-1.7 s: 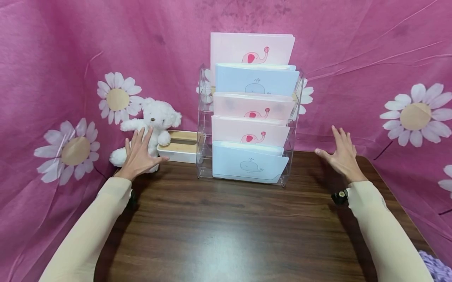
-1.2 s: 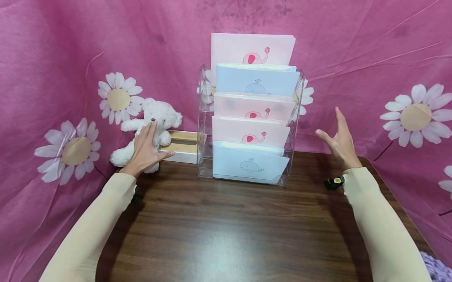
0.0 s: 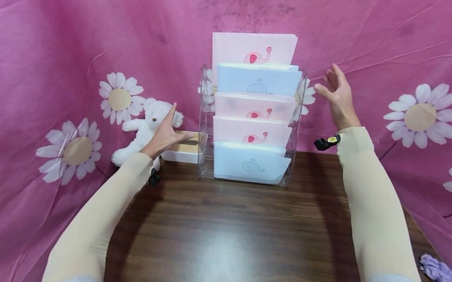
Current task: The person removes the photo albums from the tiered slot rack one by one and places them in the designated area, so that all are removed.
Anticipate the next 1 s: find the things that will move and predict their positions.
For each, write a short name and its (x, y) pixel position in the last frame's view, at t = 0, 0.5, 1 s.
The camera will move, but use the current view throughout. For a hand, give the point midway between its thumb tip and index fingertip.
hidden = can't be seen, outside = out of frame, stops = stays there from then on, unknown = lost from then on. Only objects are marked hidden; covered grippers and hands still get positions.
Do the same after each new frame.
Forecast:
left hand: (187, 117) (193, 112) (199, 112)
right hand: (332, 72) (320, 52) (307, 47)

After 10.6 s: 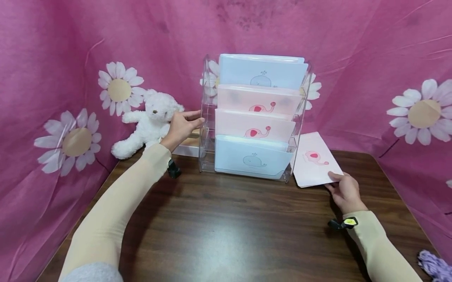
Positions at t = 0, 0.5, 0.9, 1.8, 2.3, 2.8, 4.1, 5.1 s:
right hand: (336, 171) (330, 174) (329, 174) (332, 174) (333, 174) (338, 163) (338, 97) (314, 68)

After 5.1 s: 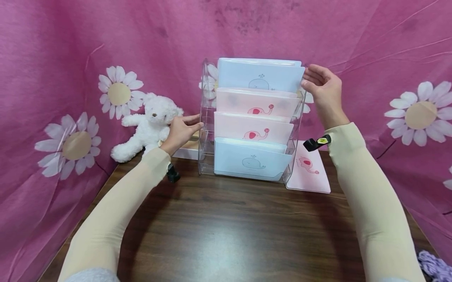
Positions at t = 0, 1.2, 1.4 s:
right hand: (311, 71) (293, 71) (287, 73)

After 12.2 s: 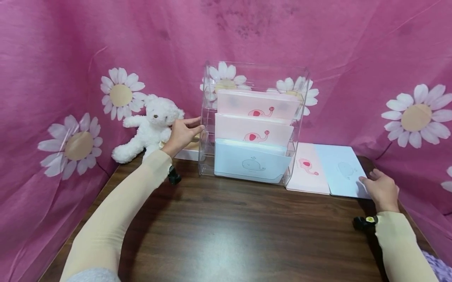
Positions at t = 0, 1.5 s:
blue whale photo album: (345, 171) (336, 178)
right hand: (378, 173) (308, 90)

